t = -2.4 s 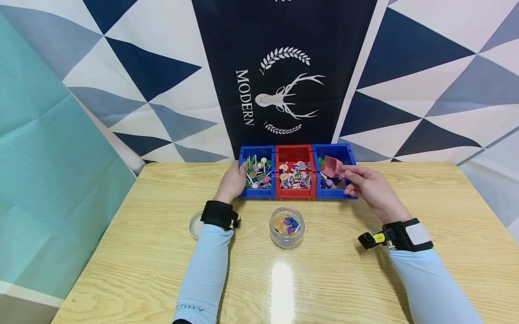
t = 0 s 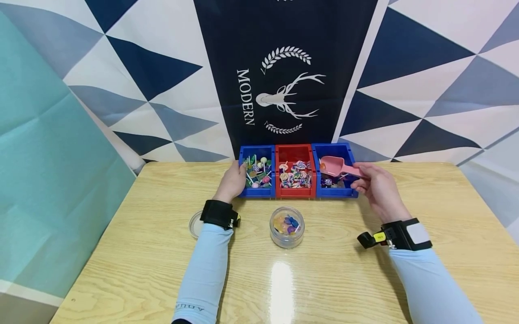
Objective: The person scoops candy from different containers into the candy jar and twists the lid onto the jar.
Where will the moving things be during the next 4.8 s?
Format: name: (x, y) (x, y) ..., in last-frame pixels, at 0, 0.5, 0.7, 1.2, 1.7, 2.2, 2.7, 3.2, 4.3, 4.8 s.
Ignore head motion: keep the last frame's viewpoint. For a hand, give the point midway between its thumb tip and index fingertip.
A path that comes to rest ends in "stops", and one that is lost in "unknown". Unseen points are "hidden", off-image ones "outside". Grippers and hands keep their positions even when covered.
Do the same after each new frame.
pink plastic scoop: (335, 167) (331, 168) (333, 167) (339, 164) (342, 159) (321, 177) (308, 204) (312, 197) (298, 165) (298, 173)
orange candy: (323, 167) (322, 166) (322, 166) (323, 163) (325, 156) (304, 184) (293, 217) hidden hidden hidden
right hand: (367, 165) (354, 169) (360, 166) (374, 163) (380, 160) (356, 165) (335, 180) (340, 176) (316, 174) (319, 175)

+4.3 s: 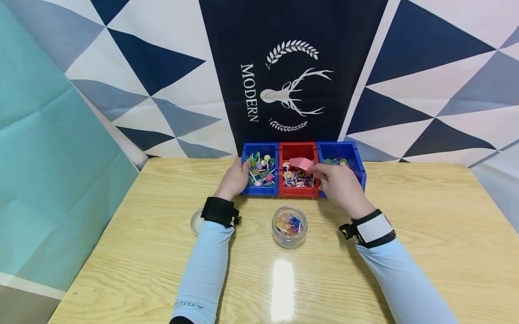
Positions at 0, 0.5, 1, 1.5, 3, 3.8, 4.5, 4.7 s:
pink plastic scoop: (302, 164) (302, 172) (299, 171) (298, 168) (308, 161) (306, 201) (308, 165) (310, 162)
pink swirl lollipop: hidden hidden hidden hidden (292, 163) (292, 220) (295, 225) (295, 225)
right hand: (321, 173) (324, 175) (319, 173) (311, 177) (344, 157) (325, 169) (338, 155) (336, 161)

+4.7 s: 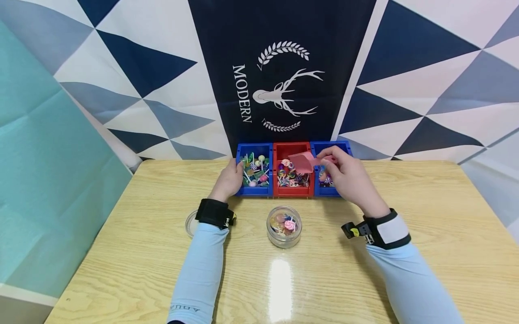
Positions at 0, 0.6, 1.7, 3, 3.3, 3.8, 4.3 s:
pink plastic scoop: (303, 162) (296, 166) (297, 167) (297, 170) (295, 172) stops
right hand: (329, 160) (313, 176) (316, 169) (314, 173) (311, 176) (311, 174) (314, 172)

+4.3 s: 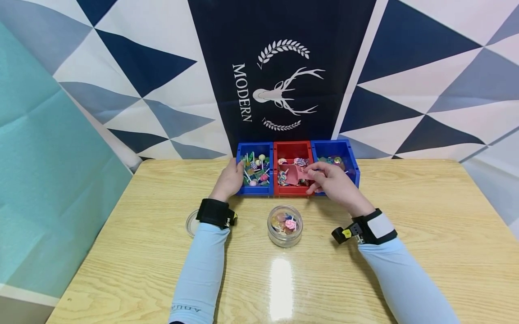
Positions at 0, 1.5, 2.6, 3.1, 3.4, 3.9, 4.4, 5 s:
pink plastic scoop: (294, 175) (294, 173) (303, 159) (306, 157) (299, 165) (296, 174) (295, 175) (298, 168)
right hand: (315, 171) (315, 169) (335, 156) (339, 153) (321, 165) (316, 169) stops

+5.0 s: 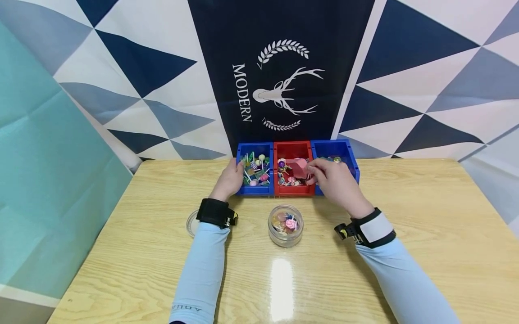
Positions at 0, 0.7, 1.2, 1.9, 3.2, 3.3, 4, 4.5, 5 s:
pink plastic scoop: (298, 167) (290, 164) (292, 156) (297, 160) (292, 163) (292, 164) (292, 166) stops
right hand: (315, 170) (303, 164) (306, 157) (307, 149) (303, 168) (305, 168) (308, 169) (304, 175) (304, 173)

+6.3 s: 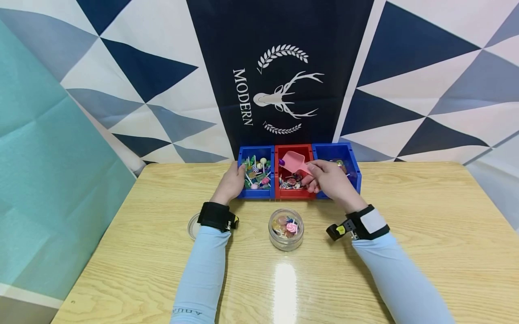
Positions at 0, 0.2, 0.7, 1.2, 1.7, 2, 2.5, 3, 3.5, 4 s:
pink plastic scoop: (295, 163) (298, 160) (306, 152) (310, 185) (308, 206) (309, 177) (305, 168) (297, 179) (299, 159) (295, 161)
purple candy: (281, 162) (283, 160) (289, 152) (291, 194) (284, 227) stops
right hand: (316, 166) (319, 163) (333, 156) (344, 181) (335, 196) (337, 174) (323, 167) (311, 176) (315, 164) (304, 165)

